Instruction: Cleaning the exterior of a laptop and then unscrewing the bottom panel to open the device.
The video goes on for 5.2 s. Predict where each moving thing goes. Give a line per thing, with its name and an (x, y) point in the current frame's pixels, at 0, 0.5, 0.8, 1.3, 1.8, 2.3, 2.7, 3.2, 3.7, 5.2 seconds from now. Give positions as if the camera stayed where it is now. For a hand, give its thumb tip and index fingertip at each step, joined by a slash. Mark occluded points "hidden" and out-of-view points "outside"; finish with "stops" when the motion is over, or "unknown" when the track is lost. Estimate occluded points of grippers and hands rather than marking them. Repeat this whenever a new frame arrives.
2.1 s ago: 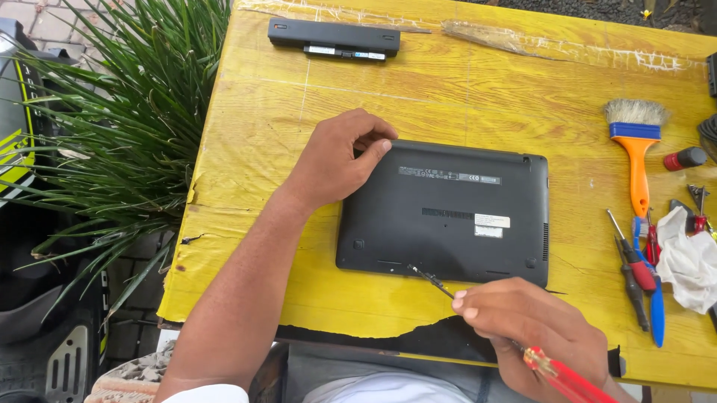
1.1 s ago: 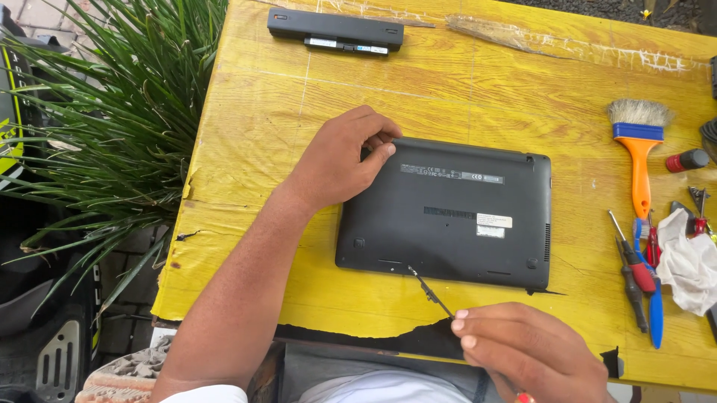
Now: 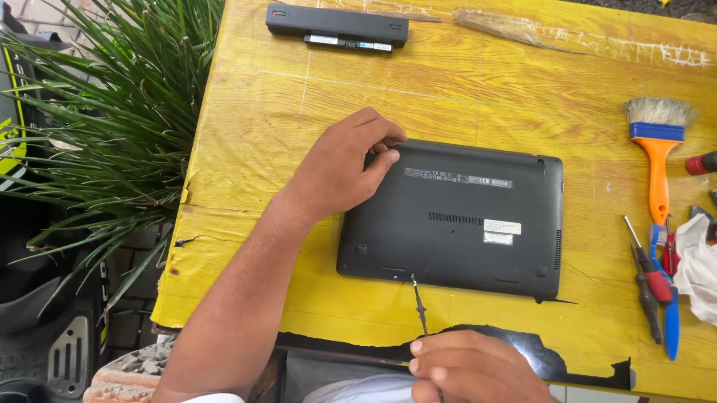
long red-handled screwdriver: (428, 343) (432, 343) (427, 335) (422, 343) (419, 362) (459, 369) (506, 373) (509, 378) (609, 370) (380, 362)
left hand: (394, 153)/(401, 146) (419, 185)/(431, 170) (392, 297)/(421, 280) (404, 295)/(407, 291) (410, 280)/(410, 276) (411, 277)/(410, 283) (422, 277)/(399, 291) (407, 271)/(405, 285) (471, 327)/(470, 332) (344, 281)/(348, 267)
right hand: (414, 377)/(436, 373) (415, 392)/(438, 388) outside/(405, 384) (410, 398)/(414, 384) outside/(433, 396) (477, 398)/(460, 394) outside/(522, 402) outside/(526, 400) (590, 365)/(584, 358) (377, 338)/(350, 328)

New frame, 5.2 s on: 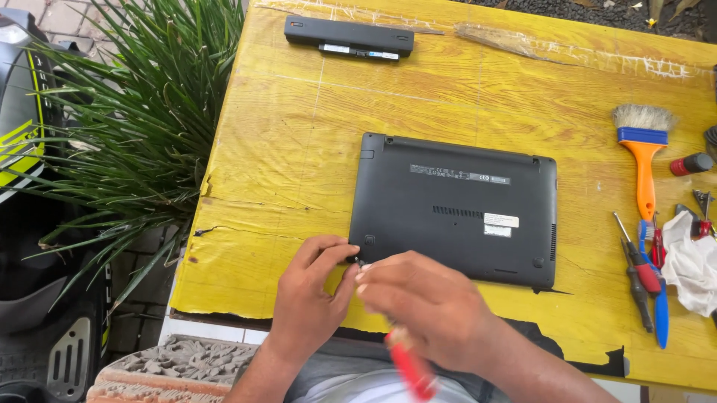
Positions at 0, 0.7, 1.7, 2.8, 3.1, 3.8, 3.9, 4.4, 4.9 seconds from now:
long red-handled screwdriver: (390, 325) (341, 330) (354, 315) (357, 326) (375, 330) (444, 330) (472, 335) (583, 347) (597, 308)
left hand: (353, 264)/(356, 251) (355, 268)/(353, 265) (344, 269)/(364, 258) (362, 263)/(354, 262) (352, 259)/(356, 255) (351, 256)/(347, 261) (355, 255)/(346, 261) (358, 260)/(352, 256) (349, 254)/(349, 254)
right hand: (386, 303)/(362, 296) (349, 316)/(338, 321) (356, 313)/(330, 305) (352, 321)/(346, 326) (387, 319)/(356, 315) (423, 314)/(419, 313) (454, 323)/(446, 320) (546, 332)/(540, 325) (567, 306)/(566, 298)

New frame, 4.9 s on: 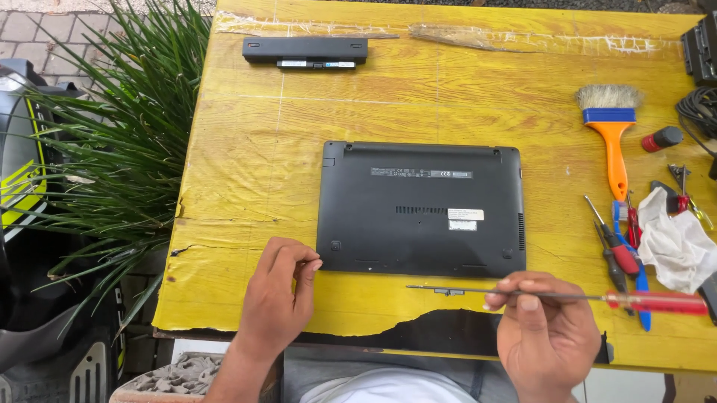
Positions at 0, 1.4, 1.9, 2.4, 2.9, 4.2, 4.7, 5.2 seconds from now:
long red-handled screwdriver: (556, 296) (692, 266) (714, 267) (701, 169) (628, 90) (593, 74) (588, 60) (372, 48)
left hand: (312, 261)/(314, 262) (417, 282)/(432, 231) (481, 226)/(477, 158) (496, 276)/(450, 274) (454, 202)/(446, 143) (450, 200)/(445, 141) (357, 129)/(383, 99) (323, 138)/(348, 135)
right hand: (526, 296)/(526, 288) (709, 261)/(702, 256) (711, 257)/(712, 256) (647, 163)/(649, 161) (591, 102)/(589, 103) (540, 94)/(548, 95) (568, 59)/(548, 52) (352, 75)/(353, 74)

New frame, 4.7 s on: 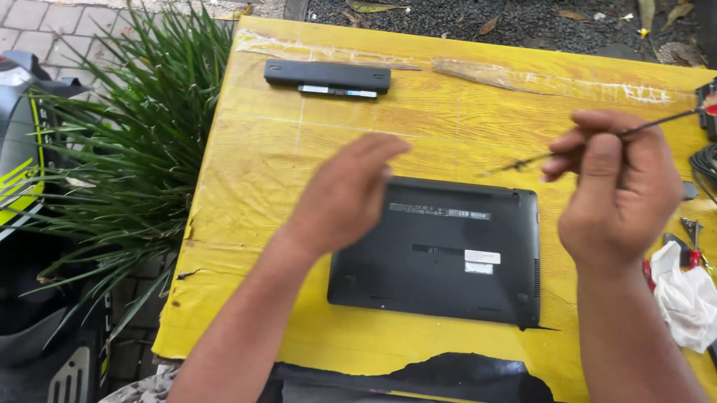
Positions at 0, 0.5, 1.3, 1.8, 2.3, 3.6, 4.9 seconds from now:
long red-handled screwdriver: (623, 134) (386, 104) (369, 107) (373, 108) (370, 116) (603, 271) (603, 271)
left hand: (380, 173)/(408, 146) (341, 174)/(367, 173) (367, 180)/(361, 178) (369, 178)/(364, 178) (374, 183)/(356, 182) (351, 209)/(325, 217) (337, 293)/(341, 261)
right hand: (604, 132)/(582, 120) (383, 126)/(383, 123) (365, 136)/(359, 119) (362, 133)/(372, 133) (370, 141)/(362, 141) (543, 296)/(549, 264) (534, 302)/(535, 266)

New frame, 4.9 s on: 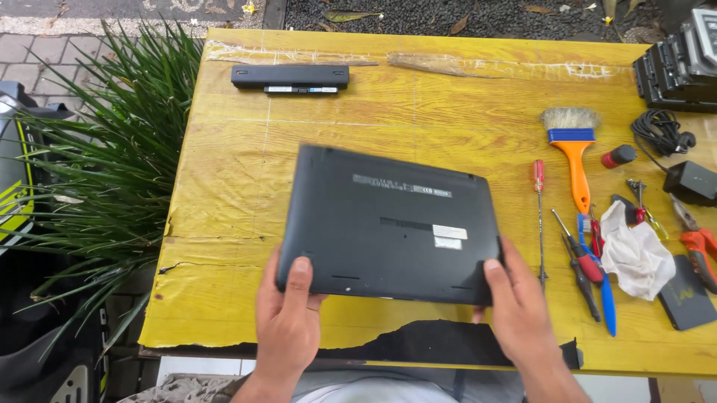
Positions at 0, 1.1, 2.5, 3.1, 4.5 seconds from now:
black ASUS laptop: (392, 227) (496, 247) (415, 240) (412, 221) (420, 212)
left hand: (300, 261)/(307, 236) (562, 227)/(589, 110) (326, 268)/(328, 252) (318, 235)/(310, 198) (288, 203)/(322, 198)
right hand: (490, 262)/(492, 231) (434, 346)/(482, 287) (417, 313)/(419, 262) (532, 272)/(569, 251) (469, 221)/(509, 214)

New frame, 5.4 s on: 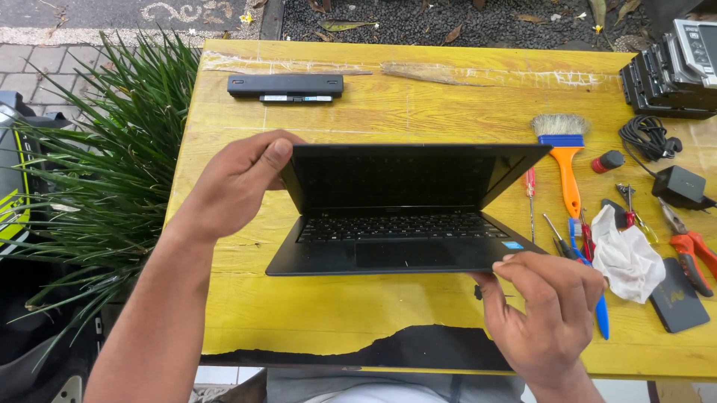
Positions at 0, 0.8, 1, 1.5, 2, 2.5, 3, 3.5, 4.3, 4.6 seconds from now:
left hand: (288, 142)/(309, 163) (292, 97)/(306, 129) (293, 99)/(299, 136) (282, 106)/(301, 117) (278, 117)/(295, 118) (297, 247)/(312, 221) (297, 245)/(314, 221) (308, 246)/(320, 219) (314, 285)/(307, 245) (298, 279)/(299, 259)
right hand: (478, 264)/(501, 271) (482, 297)/(498, 300) (517, 290)/(523, 243) (497, 228)/(475, 211) (492, 223)/(470, 212) (488, 228)/(470, 212) (473, 242)/(454, 213) (476, 225)/(443, 208) (495, 254)/(461, 203) (567, 282)/(559, 237)

